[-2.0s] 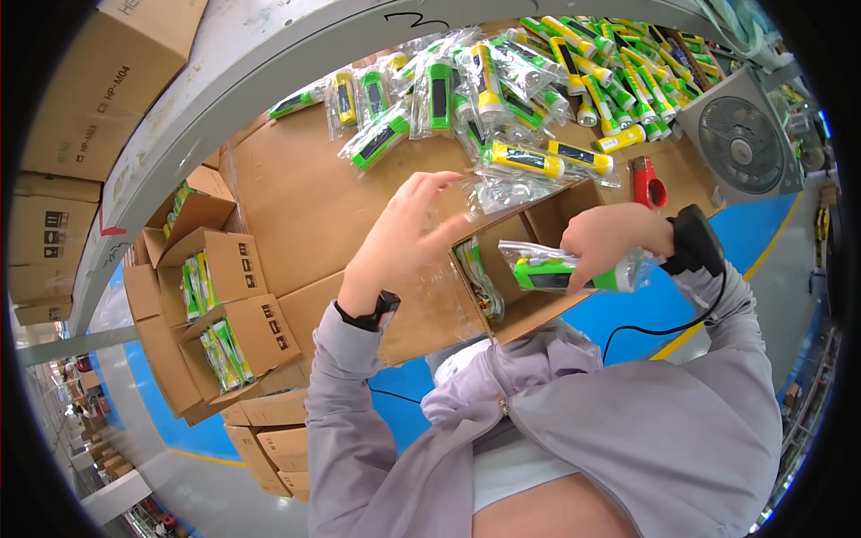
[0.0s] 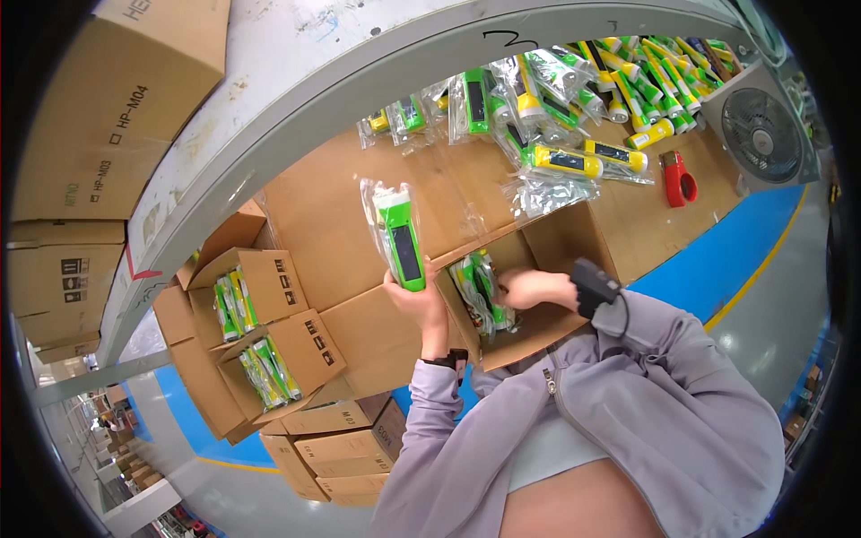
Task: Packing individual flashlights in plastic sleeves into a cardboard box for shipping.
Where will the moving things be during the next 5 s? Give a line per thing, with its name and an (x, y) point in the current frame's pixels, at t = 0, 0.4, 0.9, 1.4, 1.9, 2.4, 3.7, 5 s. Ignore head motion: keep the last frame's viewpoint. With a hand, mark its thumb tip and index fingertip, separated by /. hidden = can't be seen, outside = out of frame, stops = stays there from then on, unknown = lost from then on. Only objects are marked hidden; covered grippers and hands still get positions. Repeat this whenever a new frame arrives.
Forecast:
open cardboard packing box: (527, 285) (527, 285) (527, 285) (540, 258) (538, 264) (539, 257) (582, 311) (582, 311)
green-yellow flashlight in plastic sleeve: (400, 239) (523, 206) (547, 278) (521, 262) (516, 265) (520, 255) hidden hidden
green-yellow flashlight in plastic sleeve: hidden (446, 192) (446, 192) (446, 192) (454, 199) (453, 229) (570, 234) (515, 293)
left hand: (426, 261)/(395, 266) (520, 298)/(517, 288) (415, 291)/(422, 271) (417, 275)/(424, 264) (439, 209)/(456, 162) (440, 254)/(432, 228) (451, 292)/(515, 290) (509, 333)/(490, 290)
right hand: (494, 300)/(504, 294) (520, 276)/(506, 219) (547, 290)/(558, 278) (525, 272)/(535, 252) (529, 282)/(530, 259) (532, 269)/(533, 257) (581, 207)/(563, 222) (579, 335)/(555, 279)

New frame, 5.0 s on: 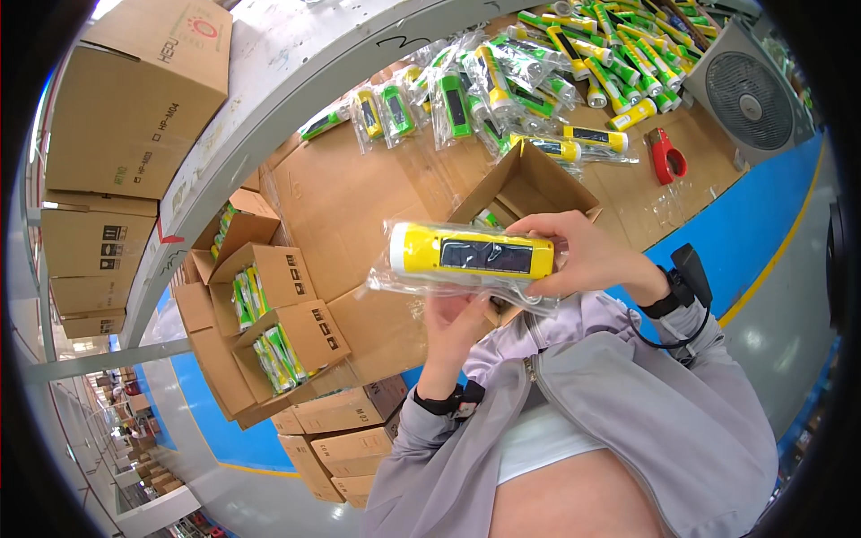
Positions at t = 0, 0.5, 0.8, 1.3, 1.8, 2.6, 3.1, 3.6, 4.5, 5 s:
open cardboard packing box: (522, 215) (522, 215) (522, 215) (522, 215) (522, 215) (522, 215) (522, 215) (522, 215) (507, 234) (520, 224)
green-yellow flashlight in plastic sleeve: (474, 254) (474, 186) (481, 180) (475, 192) (521, 226) (570, 283) (506, 218) (520, 219) (533, 230) (529, 241)
left hand: (472, 293)/(456, 257) (448, 281)/(412, 238) (462, 280)/(434, 233) (432, 285)/(406, 247) (461, 332)/(381, 272) (479, 368)/(356, 292) (473, 295)/(413, 262) (563, 308)/(535, 279) (467, 281)/(454, 243) (428, 200)/(428, 199)
right hand: (535, 291)/(509, 239) (514, 176)/(518, 123) (495, 199)/(497, 134) (524, 234)/(504, 207) (632, 126)/(613, 157) (761, 159)/(731, 172) (719, 215)/(750, 160) (529, 246)/(521, 219) (536, 245)/(542, 225) (540, 249)/(540, 235)

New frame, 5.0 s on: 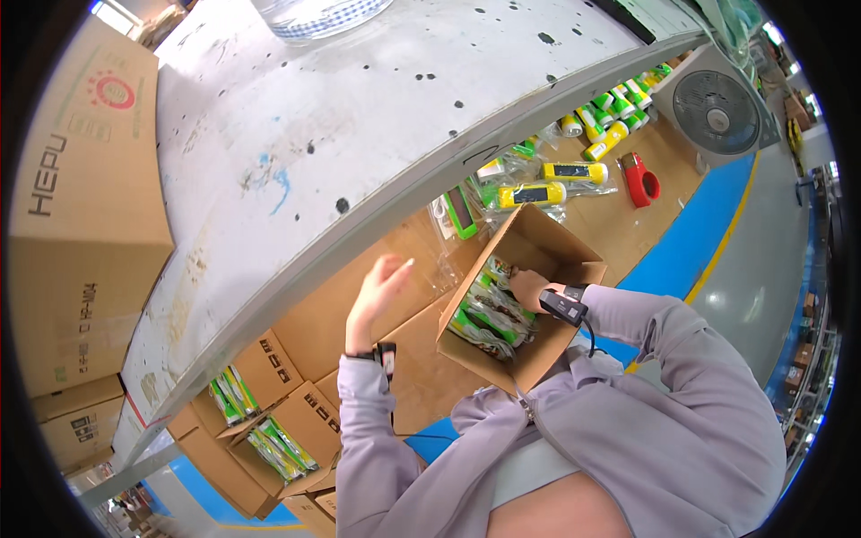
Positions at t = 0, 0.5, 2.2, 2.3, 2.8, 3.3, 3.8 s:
green-yellow flashlight in plastic sleeve: hidden (438, 195) (511, 351) (509, 354) (520, 366) (517, 376) (517, 380)
left hand: (410, 269)/(405, 262) (458, 209)/(446, 204) (488, 346)/(462, 307) (489, 345)/(463, 305) (495, 360)/(465, 317) (501, 348)/(465, 313) (504, 353)/(468, 323)
right hand: (524, 291)/(521, 276) (514, 294)/(515, 285) (498, 358)/(489, 314) (496, 365)/(486, 318) (504, 387)/(480, 332) (509, 380)/(487, 353) (500, 380)/(480, 350)

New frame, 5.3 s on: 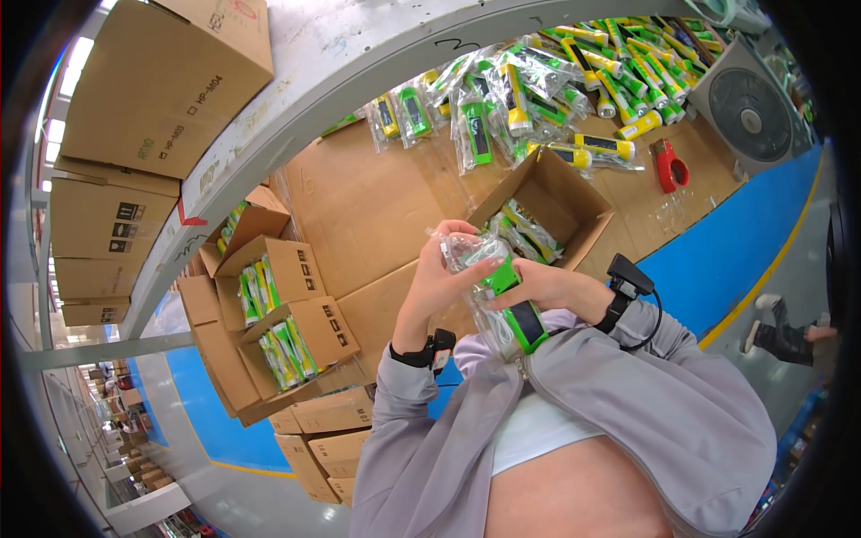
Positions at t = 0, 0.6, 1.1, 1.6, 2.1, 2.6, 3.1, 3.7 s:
green-yellow flashlight in plastic sleeve: (509, 296) (479, 253) (569, 226) (550, 216) (545, 223) (544, 225) (537, 222) (539, 213)
green-yellow flashlight in plastic sleeve: (476, 134) (476, 134) (476, 134) (476, 134) (471, 139) (466, 144) (460, 150) (503, 200)
left hand: (490, 263)/(472, 229) (506, 264)/(452, 224) (447, 199)/(441, 193) (470, 242)/(481, 218) (465, 164)/(455, 160) (467, 157)/(460, 164) (442, 173)/(444, 170) (465, 212)/(470, 217)
right hand: (491, 308)/(479, 295) (491, 311)/(499, 230) (588, 246)/(568, 227) (547, 221)/(556, 210) (549, 240)/(556, 224) (559, 238)/(557, 226) (551, 241)/(548, 240) (560, 211)/(553, 191)

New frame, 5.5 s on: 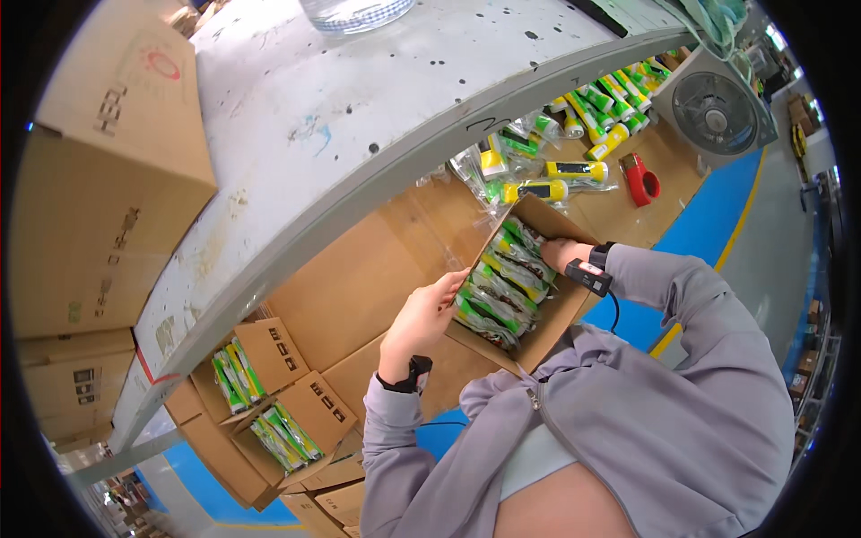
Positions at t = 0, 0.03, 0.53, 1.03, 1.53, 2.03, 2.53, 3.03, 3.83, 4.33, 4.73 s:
green-yellow flashlight in plastic sleeve: hidden hidden hidden (425, 191) (527, 264) (486, 313) (485, 322) stops
green-yellow flashlight in plastic sleeve: (379, 168) (379, 168) (379, 168) (379, 168) (379, 168) (379, 168) (379, 168) (412, 229) (491, 374) (518, 349) (525, 288)
left hand: (450, 296)/(462, 265) (450, 294)/(462, 266) (415, 179)/(411, 182) (403, 207)/(407, 218) (447, 339)/(450, 329) (470, 333)/(439, 309) (436, 314)/(436, 300) (374, 185)/(367, 193) (458, 369)/(460, 369) (477, 350)/(486, 355) (437, 319)/(431, 304)
right hand: (557, 266)/(553, 261) (556, 265)/(553, 259) (546, 270)/(547, 264) (527, 254)/(531, 255) (516, 271)/(507, 268) (478, 320)/(487, 302) (500, 339)/(488, 314) (498, 348)/(483, 319) (519, 374)/(472, 343) (546, 349)/(529, 334) (531, 303)/(528, 297)

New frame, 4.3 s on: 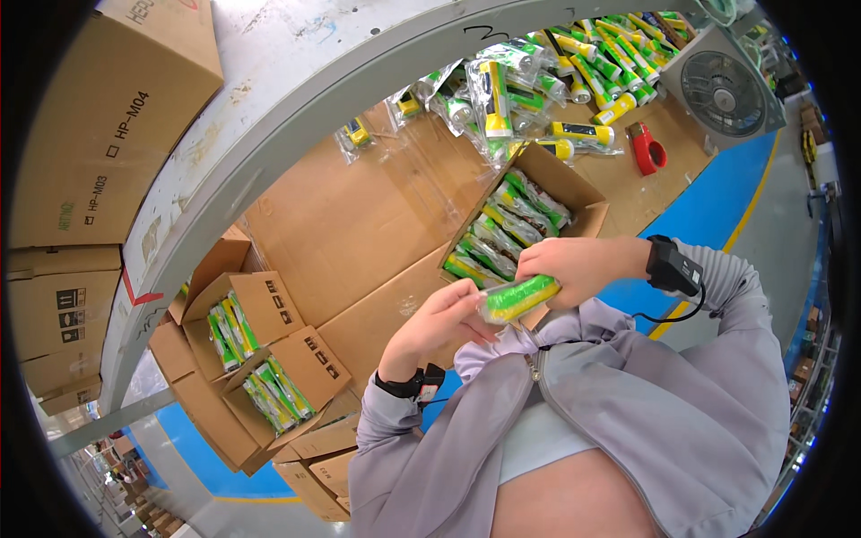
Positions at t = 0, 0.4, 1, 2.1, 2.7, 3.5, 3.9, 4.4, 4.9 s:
green-yellow flashlight in plastic sleeve: (519, 297) (527, 242) (500, 257) stops
green-yellow flashlight in plastic sleeve: hidden hidden hidden (439, 181) (526, 289) (542, 327) (555, 321) (511, 279) (513, 228)
left hand: (477, 296)/(486, 303) (436, 267)/(430, 252) (390, 224)/(387, 219) (394, 205)/(392, 179) (479, 288)/(493, 256) (535, 321)/(513, 293) (538, 328)/(519, 283) (526, 324)/(519, 262) (536, 269)/(524, 253)
right hand: (549, 299)/(532, 283) (533, 258)/(530, 252) (492, 255)/(509, 239) (513, 222)/(523, 189) (530, 316)/(526, 284) (555, 370)/(548, 337) (565, 361)/(532, 352) (540, 270)/(525, 257) (533, 238)/(537, 198)

